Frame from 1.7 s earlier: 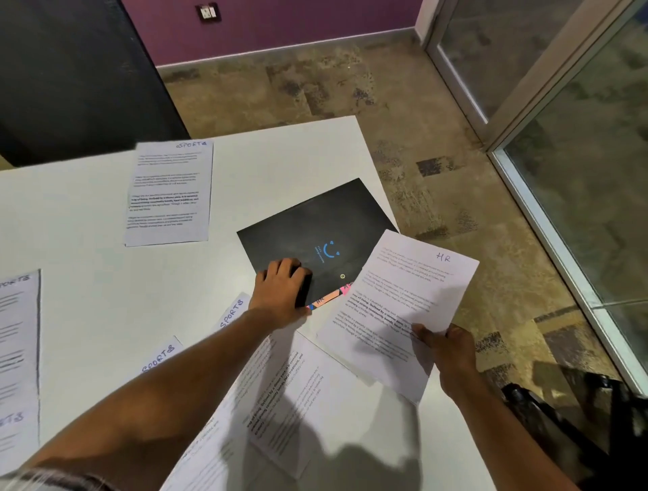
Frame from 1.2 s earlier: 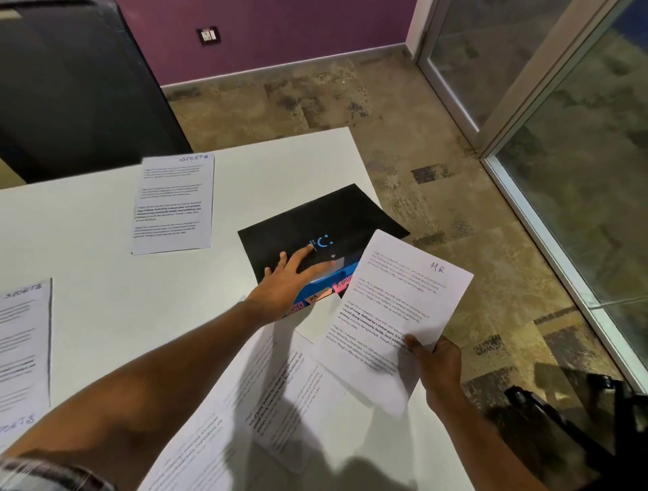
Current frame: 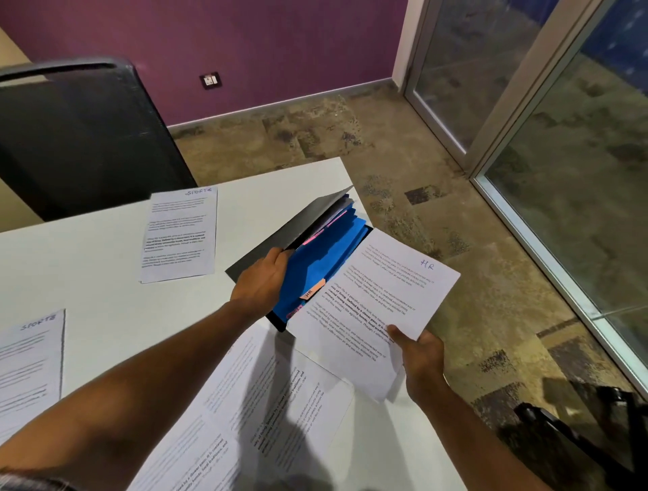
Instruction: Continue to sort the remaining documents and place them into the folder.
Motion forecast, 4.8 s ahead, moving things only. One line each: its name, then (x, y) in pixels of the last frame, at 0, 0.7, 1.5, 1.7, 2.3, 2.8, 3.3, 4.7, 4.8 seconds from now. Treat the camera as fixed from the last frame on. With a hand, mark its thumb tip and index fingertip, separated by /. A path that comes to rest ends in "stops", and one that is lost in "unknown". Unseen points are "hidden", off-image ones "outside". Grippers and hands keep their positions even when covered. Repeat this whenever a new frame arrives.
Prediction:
black expanding file folder: (302, 255) (300, 250) (341, 258) (347, 257) (343, 254) (335, 244) (319, 254) stops
stack of papers marked HR: (372, 307) (342, 265) (346, 251) (349, 254) (345, 252) (340, 240) hidden hidden hidden
printed papers marked SPORTS: (283, 400) (283, 400) (283, 400) (283, 400) (283, 400) (283, 400) (283, 400) (186, 462) (166, 481)
printed papers marked SPORTS: (192, 456) (192, 456) (192, 456) (192, 456) (192, 456) (192, 456) (192, 456) outside outside
left hand: (271, 286)/(286, 250) (278, 272)/(291, 246) (292, 270)/(311, 250) (309, 270)/(317, 254) (320, 262)/(314, 248) (299, 253)/(307, 228) (288, 307)/(310, 280) outside outside
right hand: (388, 331)/(396, 317) (365, 275)/(369, 269) (338, 266)/(347, 263) (338, 269)/(350, 268) (341, 264)/(346, 262) (338, 258)/(344, 255) (346, 309)/(351, 297) (292, 422)/(291, 421) (278, 431)/(280, 431)

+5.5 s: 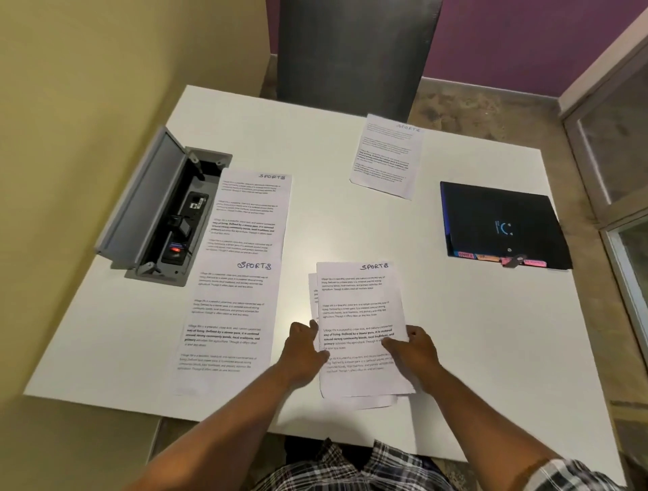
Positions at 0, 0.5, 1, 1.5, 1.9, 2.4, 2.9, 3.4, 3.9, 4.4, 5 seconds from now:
printed papers marked SPORTS: (361, 329) (399, 310) (463, 266) (453, 295) (445, 299) (393, 307) (309, 304) (295, 306) (346, 303) (385, 301) (348, 258)
printed papers marked SPORTS: (314, 299) (353, 288) hidden hidden hidden hidden hidden hidden hidden hidden hidden
printed papers marked SPORTS: (227, 326) (227, 326) (227, 326) (227, 326) (227, 326) (227, 326) (231, 325) (230, 327) (238, 304) (306, 288) hidden
left hand: (328, 351)/(310, 320) (335, 320)/(316, 320) (363, 274)/(370, 261) (347, 285)/(348, 268) (347, 298)/(350, 280) (294, 300)/(284, 286) (224, 327)/(192, 311) (201, 332)/(179, 304) (202, 298)/(207, 287) (270, 276)/(275, 271) (295, 266)/(293, 245)
right hand: (382, 342)/(396, 335) (403, 330)/(398, 314) (431, 270)/(437, 254) (421, 285)/(427, 271) (421, 298)/(423, 283) (402, 294)/(403, 282) (350, 311)/(350, 305) (345, 312)/(344, 305) (380, 308)/(381, 294) (367, 289)/(365, 279) (373, 267)/(375, 257)

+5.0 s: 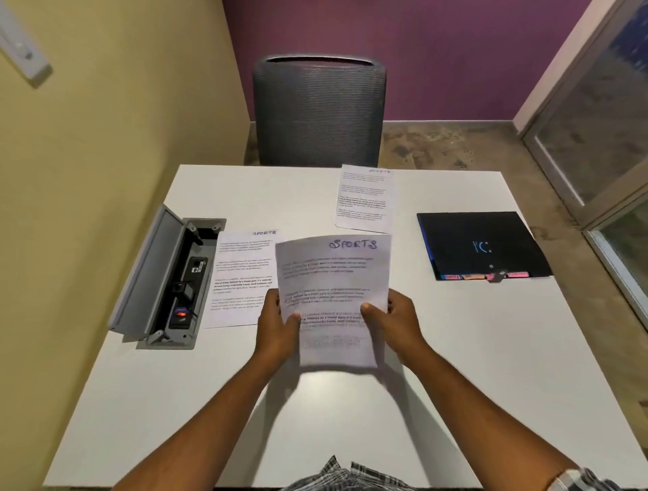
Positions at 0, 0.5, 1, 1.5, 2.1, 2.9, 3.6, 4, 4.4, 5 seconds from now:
printed papers marked SPORTS: (333, 302) (336, 298) (347, 281) (343, 280) (345, 296) (354, 317) (360, 327) (315, 282) (322, 299) (319, 303)
printed papers marked SPORTS: (241, 278) (241, 278) (246, 275) (244, 274) (275, 293) (271, 289) (303, 296) hidden hidden hidden
left hand: (294, 314)/(289, 295) (287, 306)/(288, 287) (243, 293)/(226, 287) (249, 292)/(218, 278) (271, 313)/(233, 277) (245, 304)/(244, 295) (279, 312)/(269, 294) (286, 302)/(278, 281) (283, 297)/(277, 279) (278, 305)/(277, 291)
right hand: (364, 304)/(364, 295) (362, 304)/(367, 295) (373, 279)/(378, 275) (369, 275)/(371, 271) (368, 293)/(370, 288) (385, 315)/(384, 307) (359, 311)/(352, 302) (339, 293)/(340, 285) (352, 300)/(358, 279) (347, 311)/(352, 293)

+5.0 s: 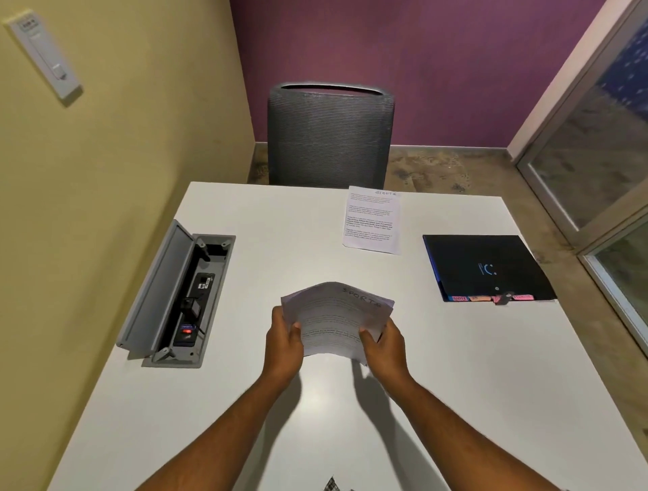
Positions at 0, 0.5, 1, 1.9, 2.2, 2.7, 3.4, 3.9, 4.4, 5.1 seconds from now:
printed papers marked SPORTS: (335, 321) (323, 293) (305, 300) (304, 302) (308, 316) (306, 372) (320, 318) (338, 309) (336, 328) (347, 311)
printed papers marked SPORTS: (372, 220) (372, 220) (372, 220) (368, 225) (367, 242) (317, 311) hidden hidden hidden hidden
left hand: (295, 323)/(294, 308) (286, 283)/(284, 277) (275, 294)/(273, 289) (275, 294)/(274, 292) (277, 310)/(275, 306) (272, 318)/(280, 327) (289, 321)/(288, 302) (297, 314)/(293, 295) (295, 328)/(295, 315) (283, 337)/(248, 331)
right hand: (363, 329)/(367, 312) (360, 275)/(362, 276) (387, 254)/(389, 254) (388, 253)/(392, 254) (389, 280)/(391, 277) (355, 357)/(360, 353) (342, 311)/(363, 292) (365, 316)/(375, 291) (365, 336)/(364, 326) (362, 337)/(367, 336)

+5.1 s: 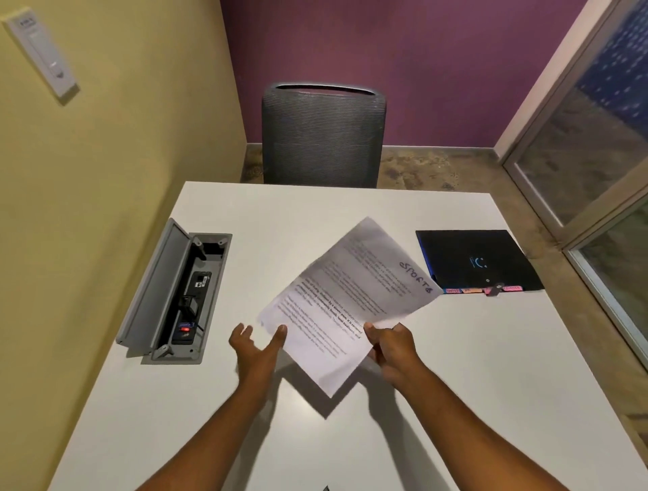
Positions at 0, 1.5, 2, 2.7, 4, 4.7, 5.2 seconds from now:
black expanding file folder: (478, 261) (478, 261) (478, 261) (478, 261) (478, 261) (479, 260) (465, 272)
printed papers marked SPORTS: (346, 304) (330, 337) (342, 299) (342, 318) (448, 328) (548, 353) (534, 357)
left hand: (284, 330)/(249, 325) (280, 346)/(260, 327) (316, 277)/(319, 276) (302, 321)/(309, 306) (375, 303)/(377, 301) (502, 295)/(495, 278) (471, 295)/(466, 294)
right hand: (361, 328)/(366, 327) (387, 354)/(389, 351) (387, 279)/(386, 273) (364, 324)/(369, 313) (470, 350)/(473, 347) (566, 373)/(567, 373) (558, 377)/(558, 374)

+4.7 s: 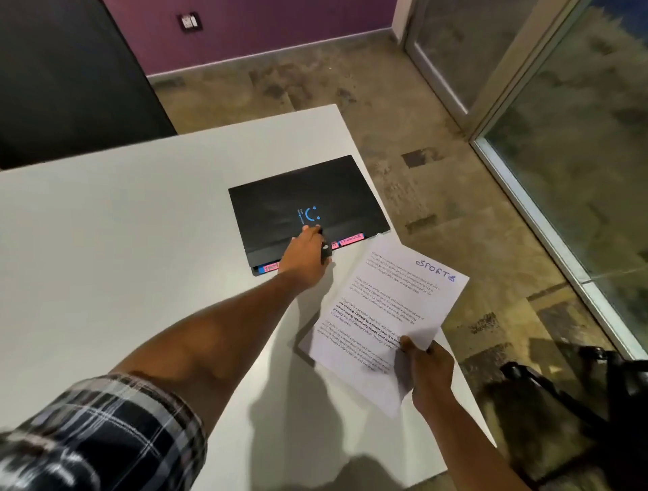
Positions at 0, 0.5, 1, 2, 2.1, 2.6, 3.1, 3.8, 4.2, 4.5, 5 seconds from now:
black expanding file folder: (308, 213) (289, 237) (131, 390) (43, 459) (47, 458) (50, 465) (46, 483) outside outside outside (34, 477)
printed papers marked SPORTS: (385, 319) (367, 330) (292, 375) (174, 431) (193, 437) (231, 436) (226, 439) (206, 436) (209, 433) (206, 447) (200, 440)
left hand: (328, 259)/(321, 236) (284, 273)/(280, 273) (163, 427)/(158, 432) outside/(99, 478) outside/(102, 480) outside/(126, 489) outside outside/(9, 477) outside outside outside/(5, 488)
right hand: (402, 340)/(405, 338) (391, 351)/(393, 344) (318, 386)/(321, 374) (203, 439)/(217, 417) (220, 444)/(235, 423) (254, 448)/(271, 429) (247, 445)/(261, 424) (236, 437)/(246, 416) (237, 440)/(248, 418) (230, 447)/(241, 419) (230, 444)/(244, 414)

